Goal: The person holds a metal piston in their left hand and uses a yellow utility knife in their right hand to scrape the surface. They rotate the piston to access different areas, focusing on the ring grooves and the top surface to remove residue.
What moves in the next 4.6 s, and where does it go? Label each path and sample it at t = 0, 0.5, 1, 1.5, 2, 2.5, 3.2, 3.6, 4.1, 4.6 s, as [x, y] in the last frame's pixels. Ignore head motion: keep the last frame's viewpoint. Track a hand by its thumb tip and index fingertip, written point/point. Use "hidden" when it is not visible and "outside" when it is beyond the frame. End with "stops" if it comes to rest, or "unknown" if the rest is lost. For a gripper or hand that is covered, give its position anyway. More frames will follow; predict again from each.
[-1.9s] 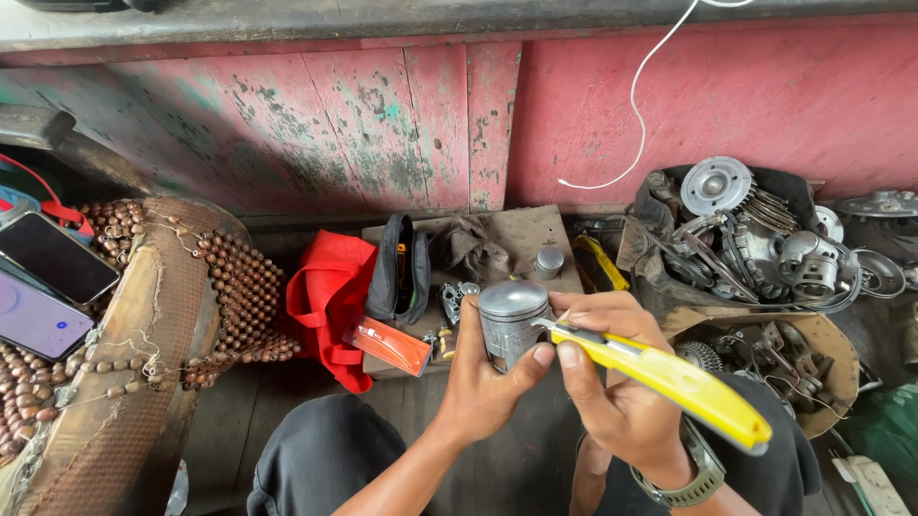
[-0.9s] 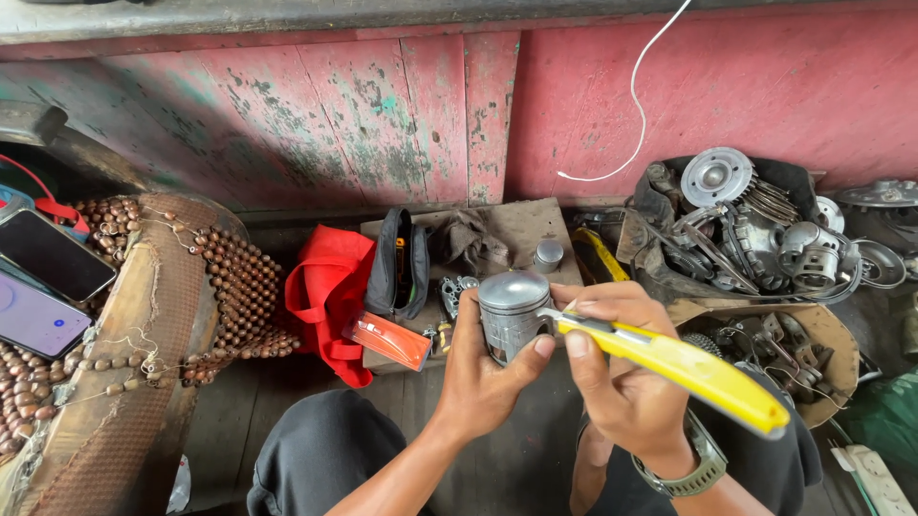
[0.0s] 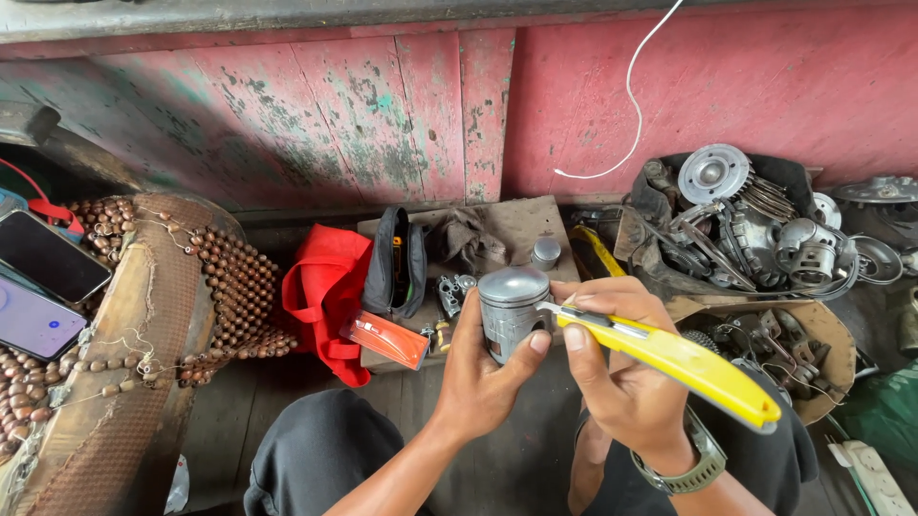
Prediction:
right hand: [577, 329]/[585, 306] [576, 331]/[582, 306] [571, 334]/[577, 310] [565, 337]/[562, 310] [571, 330]/[573, 307] [576, 326]/[577, 301] [573, 323]/[571, 298] [568, 325]/[567, 300] [575, 319]/[577, 297] [572, 323]/[582, 300]

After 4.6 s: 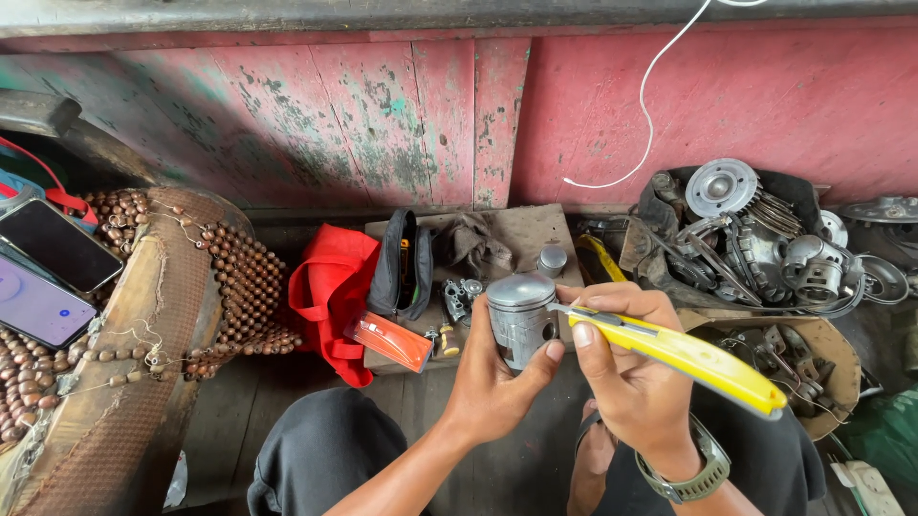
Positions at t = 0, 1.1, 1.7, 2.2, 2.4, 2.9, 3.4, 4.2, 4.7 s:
yellow utility knife: [674, 351] [667, 360] [667, 357] [676, 355] [675, 354] [665, 364] [658, 372] [672, 368] [682, 355]
right hand: [586, 329]/[596, 307] [578, 333]/[590, 310] [577, 332]/[592, 311] [586, 331]/[601, 307] [585, 332]/[599, 310] [575, 338]/[589, 313] [571, 341]/[586, 318] [578, 342]/[587, 318] [590, 334]/[601, 312]

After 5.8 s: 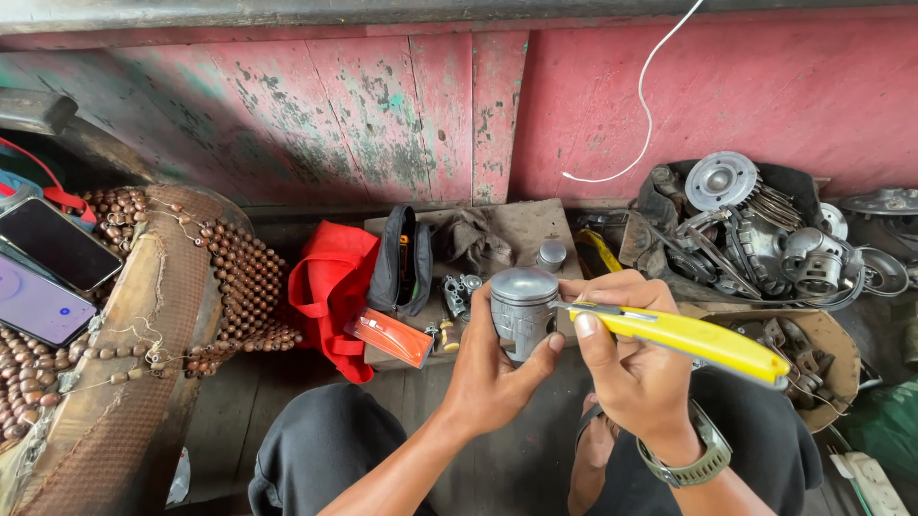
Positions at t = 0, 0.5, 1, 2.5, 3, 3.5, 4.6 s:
metal piston: [524, 308] [515, 298] [486, 297] [418, 309] [431, 310] [444, 312] [476, 311]
yellow utility knife: [674, 334] [647, 321] [616, 300] [498, 285] [512, 292] [572, 309] [610, 326]
left hand: [557, 339]/[524, 286] [546, 332]/[504, 276] [515, 324]/[475, 273] [433, 342]/[401, 281] [448, 340]/[416, 283] [475, 334]/[440, 293] [509, 335]/[479, 286]
right hand: [588, 318]/[596, 296] [560, 308]/[573, 296] [535, 295]/[550, 283] [494, 288]/[495, 276] [492, 292]/[498, 283] [494, 305]/[502, 289] [527, 318]/[538, 297]

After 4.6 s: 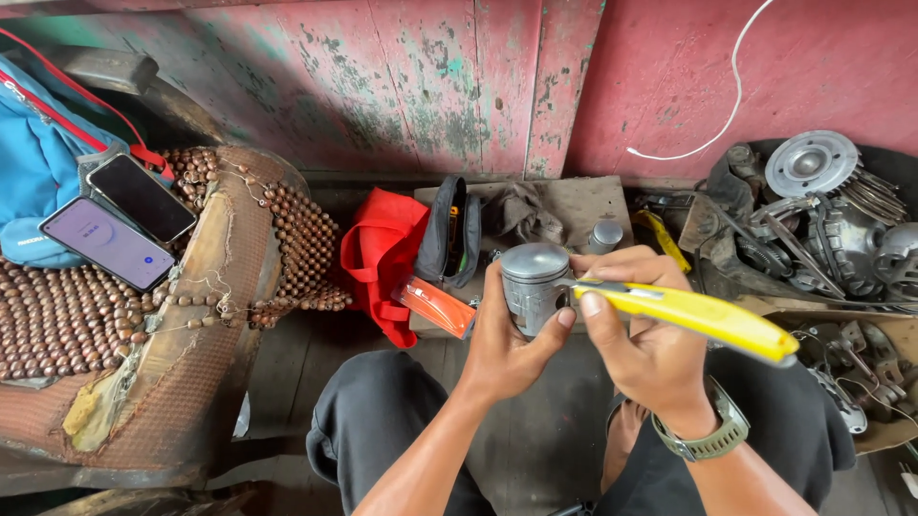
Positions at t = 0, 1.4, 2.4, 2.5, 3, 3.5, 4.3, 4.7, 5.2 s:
yellow utility knife: [684, 311] [683, 324] [687, 322] [674, 329] [676, 329] [693, 321] [687, 328] [686, 324] [690, 303]

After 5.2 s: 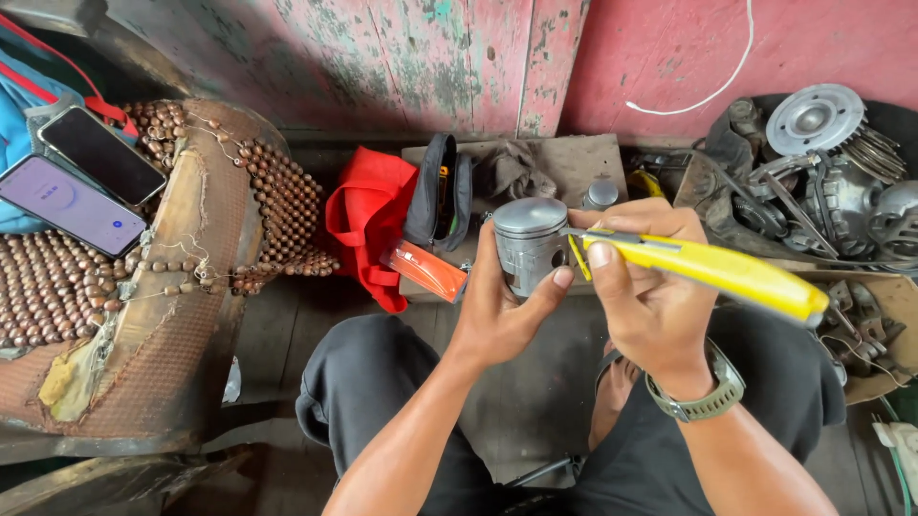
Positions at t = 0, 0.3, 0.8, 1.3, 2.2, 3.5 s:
yellow utility knife: [699, 264] [700, 267] [688, 283] [674, 305] [676, 305] [708, 292]
right hand: [603, 247]/[617, 225] [601, 249]/[619, 228] [590, 259]/[604, 236] [578, 277]/[594, 249] [581, 274]/[595, 249] [604, 267]/[622, 246]

